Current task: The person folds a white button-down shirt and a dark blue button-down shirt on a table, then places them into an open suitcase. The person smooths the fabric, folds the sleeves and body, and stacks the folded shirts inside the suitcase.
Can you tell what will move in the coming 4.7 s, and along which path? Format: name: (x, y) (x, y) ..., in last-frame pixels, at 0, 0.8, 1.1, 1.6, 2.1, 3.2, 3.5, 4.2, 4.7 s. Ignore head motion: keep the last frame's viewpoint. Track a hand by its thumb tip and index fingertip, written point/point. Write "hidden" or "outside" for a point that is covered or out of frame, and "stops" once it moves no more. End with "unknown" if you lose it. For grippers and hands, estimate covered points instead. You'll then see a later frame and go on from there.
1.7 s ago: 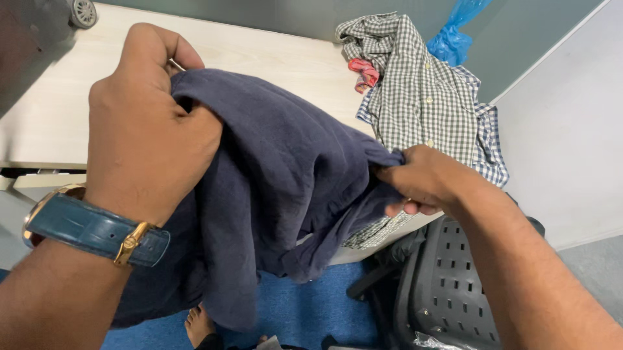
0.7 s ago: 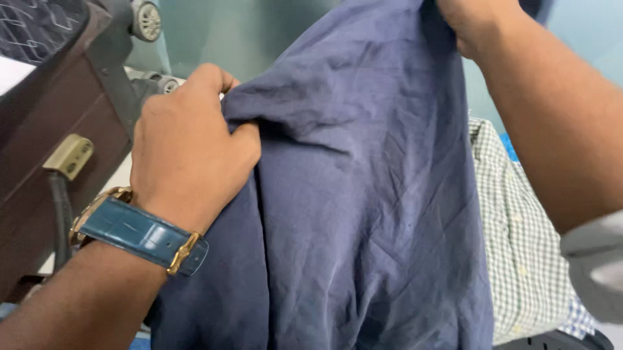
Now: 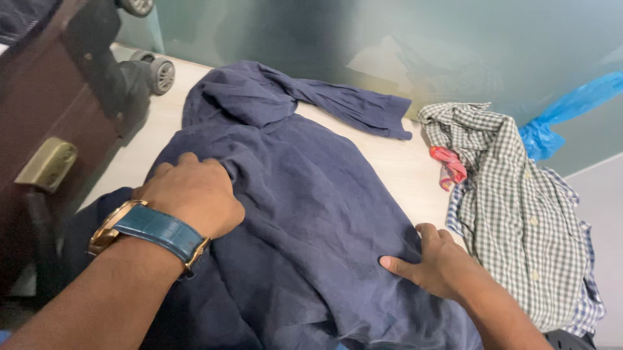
dark blue button-down shirt: (292, 219) (274, 217) (292, 229) (280, 228) (306, 222) (373, 231) (360, 197) (355, 189) (345, 194)
left hand: (223, 204)/(206, 179) (246, 146)/(267, 130) (240, 117)/(236, 109) (157, 48)/(158, 55) (139, 50)/(154, 45) (200, 135)/(171, 119) (225, 108)/(181, 76) (223, 145)/(173, 105) (161, 204)/(126, 225)
right hand: (383, 261)/(420, 233) (413, 289)/(411, 305) (451, 257)/(454, 267) (442, 315)/(381, 284) (471, 203)/(463, 193) outside outside (502, 193)/(535, 182) (504, 265)/(541, 288)

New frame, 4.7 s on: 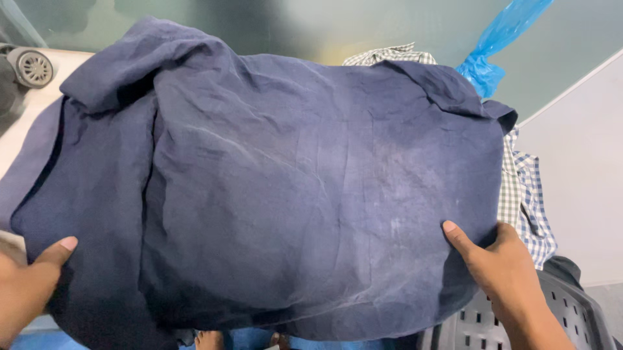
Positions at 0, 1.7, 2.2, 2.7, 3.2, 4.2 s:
dark blue button-down shirt: (273, 190) (265, 177) (264, 195) (270, 191) (277, 194) (298, 210)
left hand: (71, 243)/(33, 275) outside (78, 235)/(16, 229) (114, 249)/(48, 305) (145, 324)/(125, 317) (126, 288)/(132, 313)

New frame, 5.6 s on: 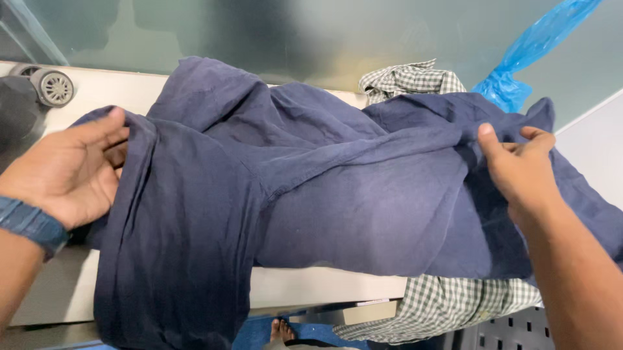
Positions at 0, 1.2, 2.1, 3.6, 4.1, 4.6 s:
dark blue button-down shirt: (311, 185) (296, 181) (298, 180) (300, 178) (282, 176) (281, 174)
left hand: (120, 105)/(144, 126) (155, 134)/(189, 130) (114, 131)/(144, 111) (109, 151)/(77, 168) (127, 158)/(103, 107) (124, 184)/(103, 171)
right hand: (483, 126)/(523, 132) (208, 249)/(268, 178) (387, 236)/(367, 247) (430, 162)/(441, 142) (388, 189)/(386, 133) (390, 194)/(400, 163)

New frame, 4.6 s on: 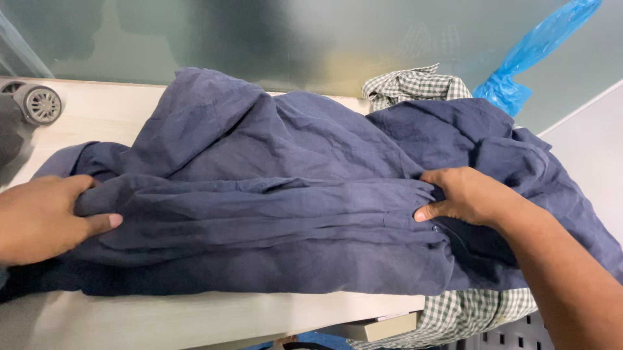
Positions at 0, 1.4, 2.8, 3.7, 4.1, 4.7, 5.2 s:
dark blue button-down shirt: (292, 199) (276, 230) (297, 221) (309, 216) (327, 216) (330, 213) (342, 209)
left hand: (116, 219)/(91, 203) (188, 255)/(206, 221) (178, 212)/(171, 177) (164, 223)/(163, 168) (205, 194)/(199, 169) (247, 226)/(219, 170) (256, 223)/(251, 193)
right hand: (416, 220)/(423, 181) (258, 136)/(261, 144) (299, 144)/(339, 121) outside/(587, 156) outside (608, 203)/(573, 208) (484, 284)/(502, 204)

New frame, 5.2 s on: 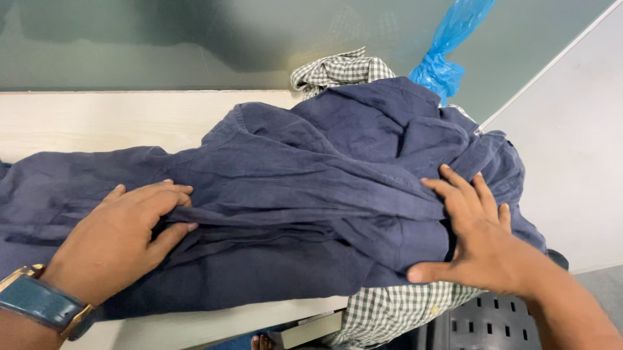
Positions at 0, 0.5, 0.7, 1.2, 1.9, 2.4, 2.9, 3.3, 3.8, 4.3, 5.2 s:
dark blue button-down shirt: (277, 204) (273, 209) (272, 209) (274, 210) (276, 212) (275, 213) (274, 210) (279, 207) (279, 208) (295, 192) (293, 187)
left hand: (192, 229)/(186, 201) (154, 192)/(145, 179) (156, 183)/(144, 172) (193, 222)/(155, 173) (183, 209)/(164, 189) (202, 227)/(152, 204) (208, 238)/(169, 178) (199, 235)/(155, 174) (244, 245)/(201, 165) (317, 283)/(317, 204) (316, 257)/(325, 224)
right hand: (419, 256)/(428, 180) (447, 157)/(456, 141) (427, 148)/(447, 134) (436, 177)/(445, 143) (430, 188)/(436, 145) (429, 195)/(436, 149) (388, 219)/(395, 161) (382, 223)/(401, 155) (435, 216)/(434, 200) (474, 237)/(462, 267) (488, 138)/(461, 132)

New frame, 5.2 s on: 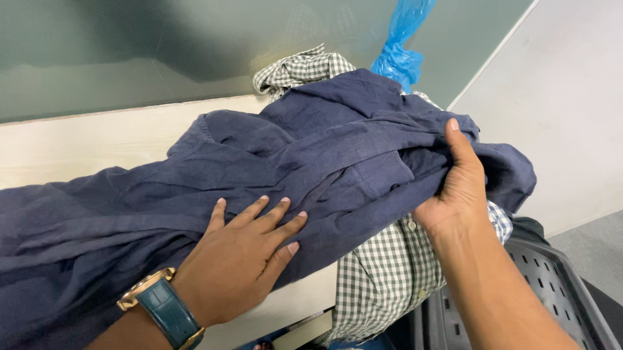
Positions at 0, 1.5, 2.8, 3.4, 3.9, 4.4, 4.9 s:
dark blue button-down shirt: (263, 185) (162, 234) (154, 240) (142, 253) (141, 251) (149, 243) (141, 246)
left hand: (290, 251)/(299, 218) (133, 209)/(111, 204) (143, 290)/(156, 243) (92, 235)/(114, 233) (84, 230)/(106, 247) (110, 275)/(118, 266) (115, 296)/(104, 317)
right hand: (441, 124)/(418, 120) (190, 300)/(184, 223) (218, 273)/(228, 191) (262, 279)/(271, 230) (263, 278)/(276, 241) (274, 265)/(278, 236) (266, 277)/(291, 266)

